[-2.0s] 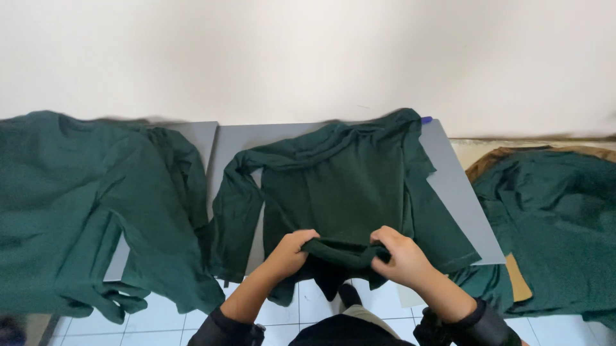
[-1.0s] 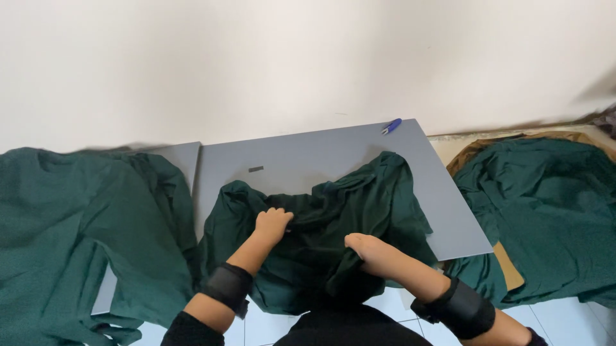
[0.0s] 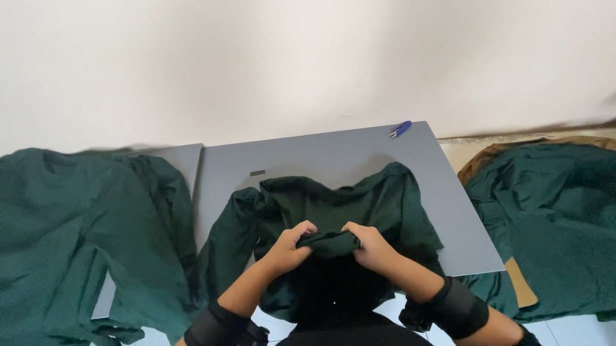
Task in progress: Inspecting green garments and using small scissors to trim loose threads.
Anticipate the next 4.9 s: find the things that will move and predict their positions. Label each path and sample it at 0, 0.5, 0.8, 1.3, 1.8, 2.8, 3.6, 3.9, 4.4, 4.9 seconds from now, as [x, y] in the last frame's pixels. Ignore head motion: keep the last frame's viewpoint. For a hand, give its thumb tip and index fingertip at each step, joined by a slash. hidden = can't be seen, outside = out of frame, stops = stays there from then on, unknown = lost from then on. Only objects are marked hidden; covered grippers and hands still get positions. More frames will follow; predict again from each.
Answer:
dark green long-sleeved shirt: [322, 240] [310, 265] [308, 276] [318, 267] [330, 258] [298, 264] [299, 289] [276, 323] outside outside
left hand: [313, 249]/[315, 234] [299, 268]/[305, 258] [305, 281]/[316, 246] [325, 303]/[318, 281] [256, 268]/[278, 259] [222, 265]/[196, 239] [241, 314]/[227, 312] outside [250, 334]/[242, 340] [304, 340]/[326, 320]
right hand: [346, 243]/[340, 235] [325, 284]/[321, 268] [342, 290]/[331, 275] [357, 275]/[342, 256] [402, 253]/[387, 227] [423, 237]/[434, 208] [375, 269]/[352, 241] [359, 326]/[317, 312] [406, 341]/[390, 323] [520, 318]/[514, 307]

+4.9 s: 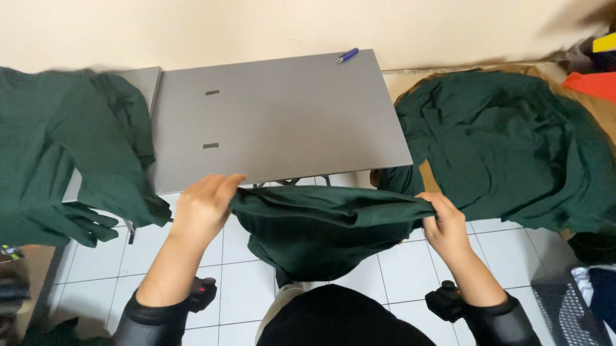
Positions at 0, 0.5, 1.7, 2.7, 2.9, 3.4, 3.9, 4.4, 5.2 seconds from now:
dark green long-sleeved shirt: [322, 229] [347, 185] [271, 120] [273, 132] [273, 140] [270, 128] stops
left hand: [229, 198]/[245, 176] [246, 180]/[250, 170] [197, 191]/[181, 168] [203, 156]/[205, 137] [202, 159]/[201, 161] [187, 195]/[189, 197] [232, 201]/[238, 197] [269, 163]/[269, 162] [211, 238]/[210, 240]
right hand: [424, 207]/[419, 197] [468, 142]/[469, 124] [311, 124]/[310, 105] [356, 185]/[368, 167] [354, 188]/[365, 169] [355, 187]/[367, 171] [353, 189]/[364, 171] [354, 191]/[360, 169] [358, 165]/[361, 148]

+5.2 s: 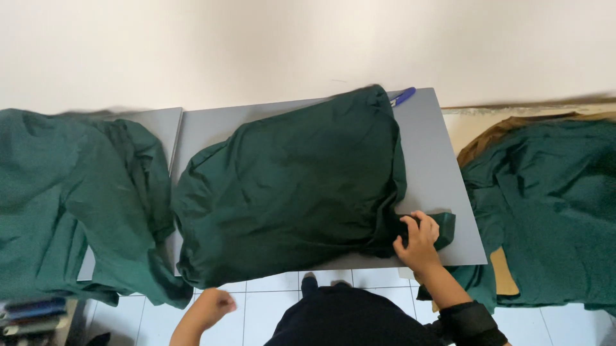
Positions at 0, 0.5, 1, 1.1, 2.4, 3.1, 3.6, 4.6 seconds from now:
dark green long-sleeved shirt: [294, 190] [291, 193] [317, 193] [323, 194] [335, 182] [273, 187] [270, 186] [332, 208]
left hand: [233, 308]/[232, 311] [204, 283]/[207, 272] [206, 272]/[205, 264] [201, 268]/[203, 261] [263, 174]/[267, 170] [209, 223]/[207, 224] [256, 205]/[246, 195] [281, 181]/[282, 167]
right hand: [398, 237]/[403, 218] [387, 246]/[399, 238] [488, 195]/[482, 190] [505, 181]/[502, 180] [457, 183]/[454, 175] [333, 148]/[327, 137] [315, 224]/[318, 222] [437, 212]/[444, 215]

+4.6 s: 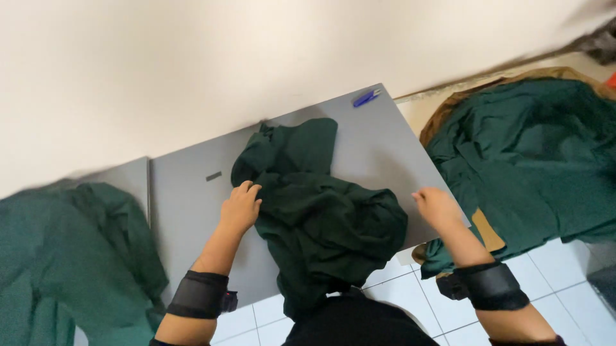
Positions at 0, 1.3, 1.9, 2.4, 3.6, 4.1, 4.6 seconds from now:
dark green long-sleeved shirt: [318, 216] [283, 225] [304, 232] [303, 234] [302, 239] [295, 248] [295, 244]
left hand: [262, 202]/[260, 188] [220, 215]/[214, 198] [233, 257]/[227, 255] [257, 223]/[258, 224] [163, 235]/[161, 237] [236, 252]/[236, 249] [240, 240]/[236, 225]
right hand: [414, 194]/[421, 196] [387, 240]/[371, 214] [421, 210]/[413, 212] [333, 197]/[331, 194] [441, 161]/[438, 159] [436, 197]/[434, 196] [385, 227]/[380, 209]

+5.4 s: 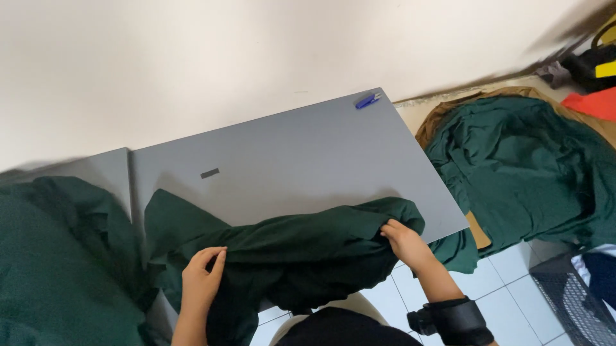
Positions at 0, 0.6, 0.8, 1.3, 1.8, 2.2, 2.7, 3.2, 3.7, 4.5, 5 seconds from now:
dark green long-sleeved shirt: [289, 259] [296, 257] [298, 258] [297, 259] [318, 257] [320, 258] [305, 256] [291, 251] [300, 261] [289, 260] [294, 254]
left hand: [221, 253]/[221, 249] [232, 255]/[228, 252] [230, 262]/[225, 250] [287, 263]/[287, 251] [357, 225]/[355, 226] [347, 224]/[350, 223] [327, 219]/[322, 217] [357, 232]/[360, 217] [335, 227]/[330, 224] [337, 247]/[336, 243] [309, 248]/[306, 217]
right hand: [384, 235]/[383, 232] [386, 229]/[385, 223] [386, 233]/[391, 225] [388, 230]/[383, 226] [392, 232]/[394, 229] [393, 235]/[394, 232] [394, 234]/[393, 231] [364, 232]/[362, 228] [396, 214]/[399, 213] [358, 239]/[360, 237] [384, 218]/[384, 220]

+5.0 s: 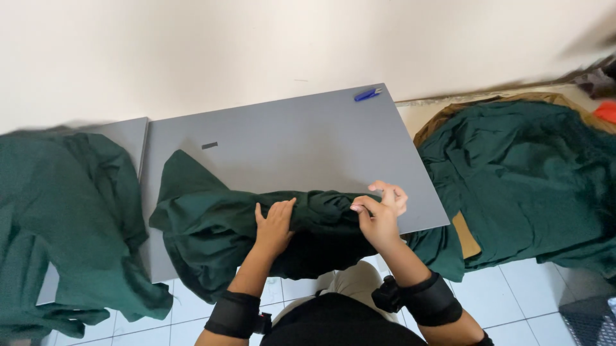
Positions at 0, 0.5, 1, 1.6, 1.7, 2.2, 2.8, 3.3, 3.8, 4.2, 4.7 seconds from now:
dark green long-sleeved shirt: [269, 231] [282, 226] [285, 231] [267, 239] [264, 237] [269, 236] [270, 232] [270, 235] [283, 233] [273, 232] [254, 241]
left hand: [291, 232]/[289, 201] [230, 206]/[227, 205] [171, 216]/[172, 208] [331, 212]/[330, 192] [336, 205]/[333, 201] [301, 189]/[299, 189] [338, 197]/[335, 196] [324, 181]/[325, 180] [333, 177]/[334, 180] [285, 171]/[292, 174] [305, 180]/[309, 185]
right hand: [356, 205]/[355, 206] [397, 181]/[397, 182] [423, 181]/[422, 180] [355, 201]/[361, 199] [354, 201]/[360, 200] [384, 193]/[387, 190] [384, 200]/[386, 192] [374, 193]/[375, 192] [380, 193]/[374, 193] [366, 217]/[370, 215] [335, 227]/[331, 211]

